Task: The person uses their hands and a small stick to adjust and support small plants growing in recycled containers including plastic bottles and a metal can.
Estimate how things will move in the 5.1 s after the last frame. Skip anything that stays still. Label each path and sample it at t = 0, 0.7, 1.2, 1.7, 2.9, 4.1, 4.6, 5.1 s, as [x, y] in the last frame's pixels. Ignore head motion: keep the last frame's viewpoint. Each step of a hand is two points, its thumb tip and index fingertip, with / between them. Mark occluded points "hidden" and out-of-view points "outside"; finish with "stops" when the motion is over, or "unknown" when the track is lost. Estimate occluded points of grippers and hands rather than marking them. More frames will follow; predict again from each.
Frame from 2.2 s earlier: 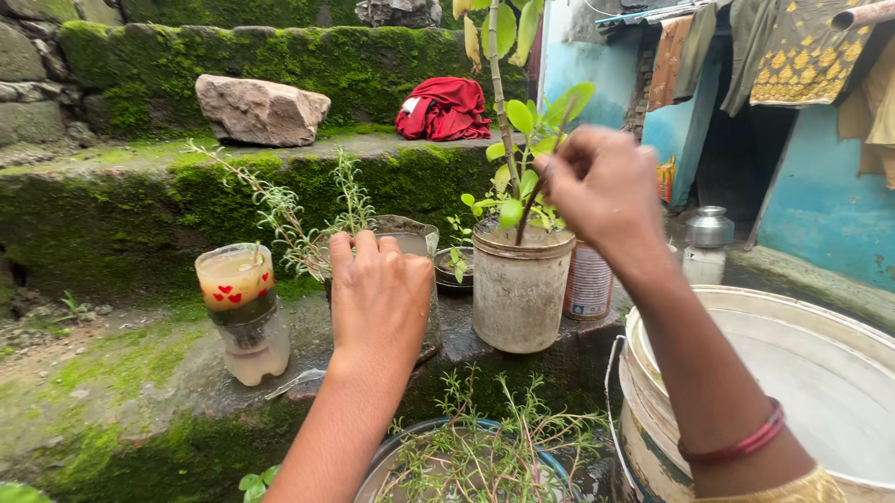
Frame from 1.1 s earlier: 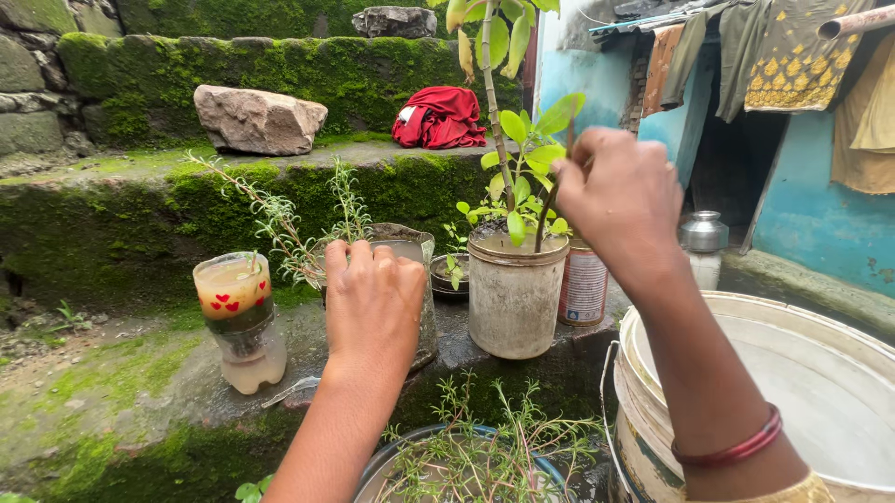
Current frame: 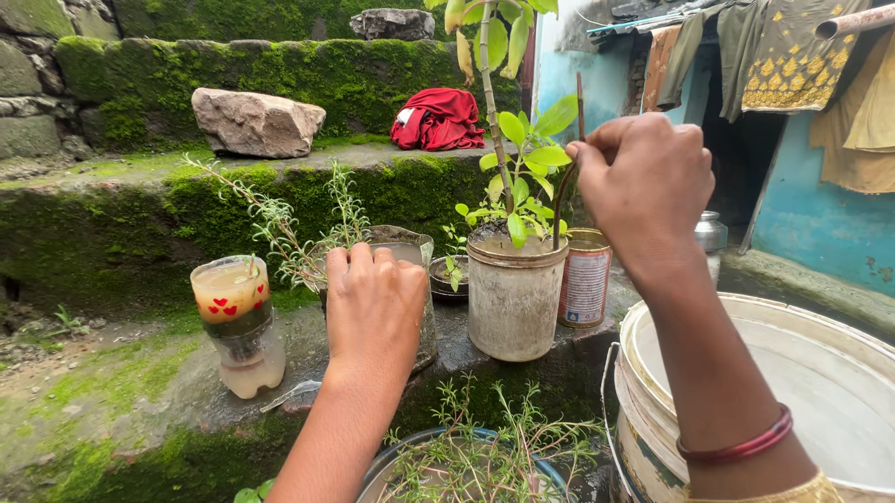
thin bent brown stick: [575, 163] [573, 164] [547, 186] [557, 164] [550, 174] [564, 170] [548, 187] [550, 182]
right hand: [577, 150]/[587, 146] [583, 142]/[590, 141] [551, 161]/[558, 160] [564, 142]/[561, 145] [553, 159]/[554, 162] [571, 143]/[580, 156] [543, 178]/[563, 182] [550, 164]/[555, 174]

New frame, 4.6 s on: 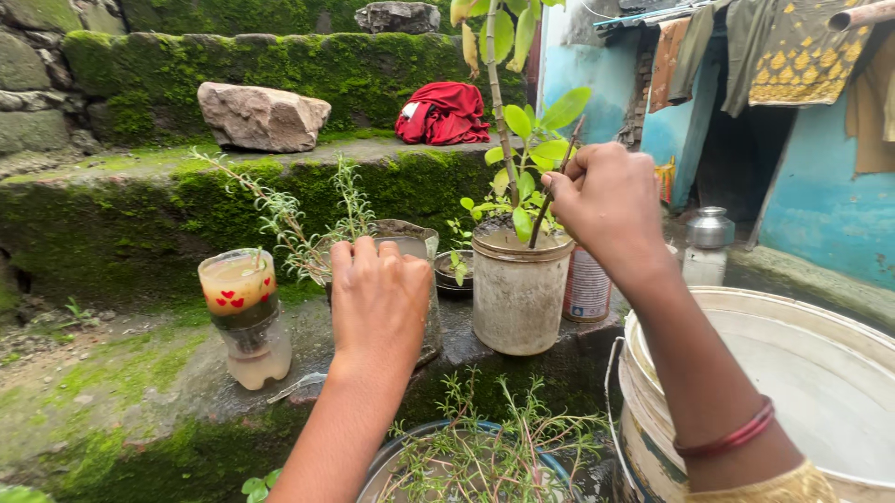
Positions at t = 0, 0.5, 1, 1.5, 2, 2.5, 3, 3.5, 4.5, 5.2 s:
thin bent brown stick: [554, 182] [556, 176] [542, 177] [525, 182] [534, 195] [526, 191] [521, 186] [515, 177] [388, 195] [399, 213]
left hand: [398, 283]/[397, 276] [395, 288]/[395, 287] [396, 283]/[397, 284] [395, 285]/[400, 285] [539, 214]/[532, 194] [519, 212]/[516, 207] [518, 204]/[512, 192] [515, 195]/[509, 182] [401, 203]/[391, 203] [411, 219]/[403, 224]
right hand: [548, 172]/[568, 176] [556, 158]/[561, 168] [541, 164]/[553, 179] [518, 192]/[531, 193] [546, 187]/[545, 184] [590, 187]/[588, 168] [575, 188]/[576, 169] [554, 263]/[553, 261] [523, 262]/[526, 264] [531, 238]/[541, 241]

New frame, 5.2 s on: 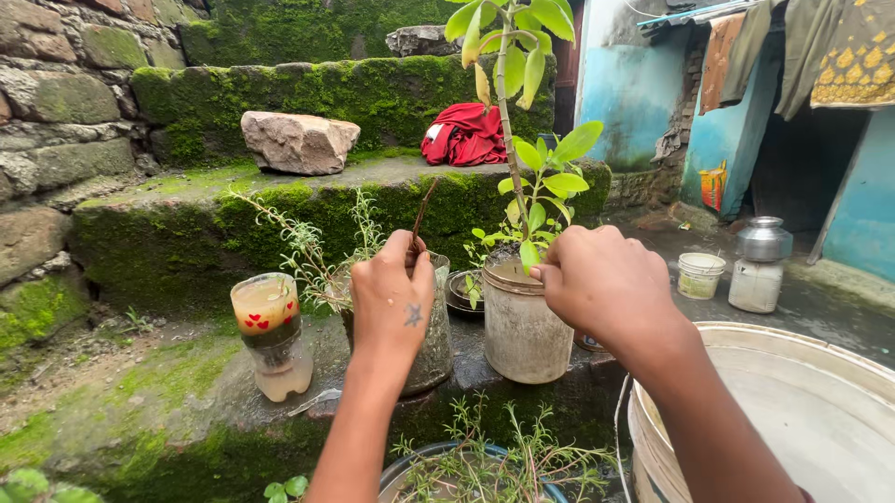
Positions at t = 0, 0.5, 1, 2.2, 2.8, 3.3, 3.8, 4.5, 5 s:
thin bent brown stick: [413, 245] [407, 222] [411, 247] [419, 247] [390, 211] [457, 232] [468, 228] [461, 224] [467, 236]
left hand: [423, 250]/[416, 254] [415, 234]/[410, 234] [420, 249]/[417, 251] [427, 250]/[424, 251] [414, 203]/[410, 201] [473, 232]/[468, 230] [475, 236]/[471, 232] [467, 223]/[464, 221] [480, 232]/[476, 230]
right hand: [540, 272]/[552, 275] [540, 305]/[569, 284] stops

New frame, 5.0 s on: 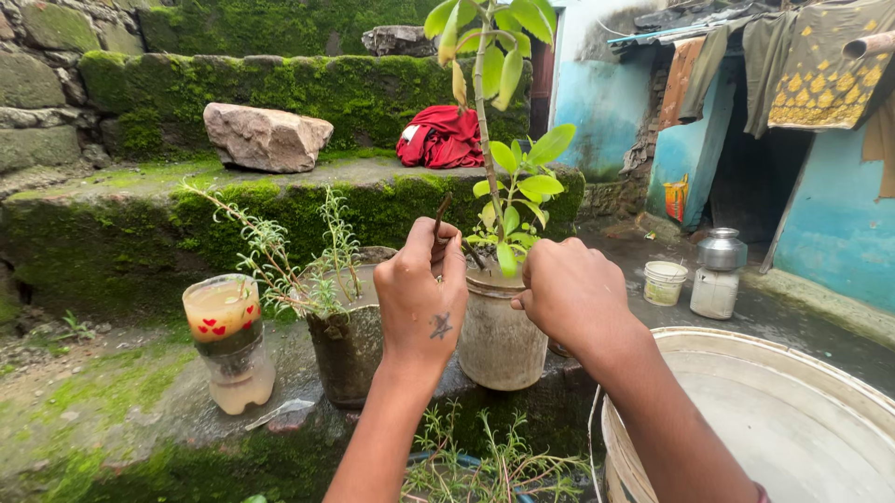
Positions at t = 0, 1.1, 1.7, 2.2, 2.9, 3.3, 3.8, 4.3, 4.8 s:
thin bent brown stick: [442, 239] [439, 237] [449, 222] [467, 231] [451, 236] [461, 238] [448, 230] [449, 244] [461, 252]
left hand: [455, 235]/[451, 233] [451, 233]/[449, 232] [449, 218]/[442, 215] [471, 234]/[470, 227] [462, 239]/[459, 235] [467, 236]/[467, 231] [441, 224]/[440, 223] [456, 246]/[457, 241] [473, 252]/[472, 249]

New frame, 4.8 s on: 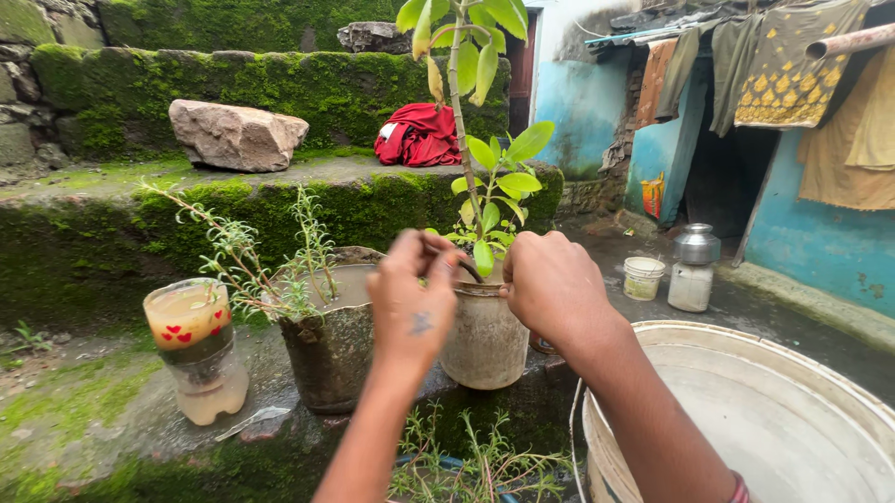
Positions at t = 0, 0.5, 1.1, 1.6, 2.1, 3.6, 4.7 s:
thin bent brown stick: [436, 250] [430, 236] [436, 227] [449, 250] [450, 252] [414, 233] [416, 231]
left hand: [449, 250]/[448, 247] [441, 237]/[441, 231] [437, 227]/[441, 224] [463, 259]/[462, 255] [463, 258]/[462, 256] [418, 235]/[418, 230] [419, 229]/[418, 224]
right hand: [504, 296]/[518, 283] [504, 298]/[516, 285] [502, 297]/[517, 280] [502, 294]/[518, 278] [505, 291]/[519, 273] [519, 278]/[519, 272] [519, 277]/[516, 276]

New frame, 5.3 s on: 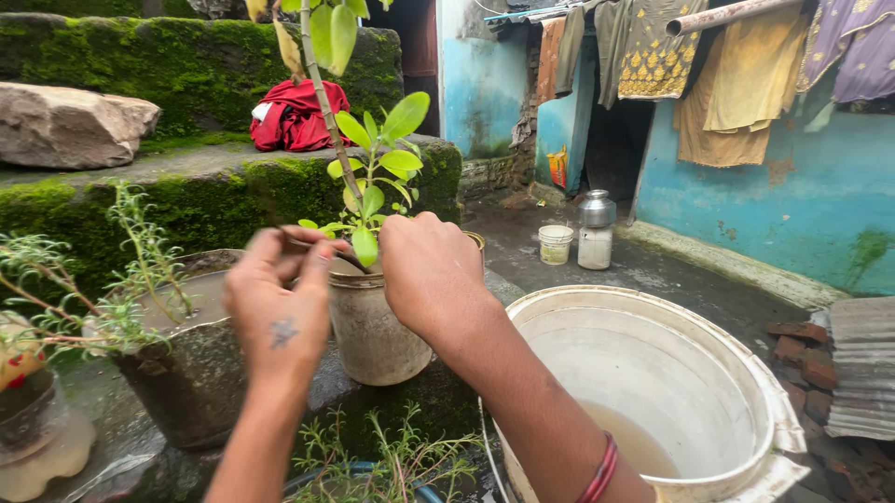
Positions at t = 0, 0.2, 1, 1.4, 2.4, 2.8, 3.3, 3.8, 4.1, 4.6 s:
thin bent brown stick: [301, 245] [309, 251] [308, 250] [303, 241] [309, 247] [301, 253] [299, 229] [315, 257] [246, 226] [287, 229]
left hand: [324, 241]/[323, 239] [328, 257]/[325, 250] [330, 249]/[326, 242] [318, 241]/[314, 237] [334, 249]/[330, 245] [322, 255]/[324, 253] [315, 225]/[311, 223] [331, 258]/[334, 254] [266, 231]/[263, 228] [287, 222]/[288, 215]
right hand: [402, 260]/[401, 252] [404, 257]/[404, 246] [396, 267]/[428, 249] stops

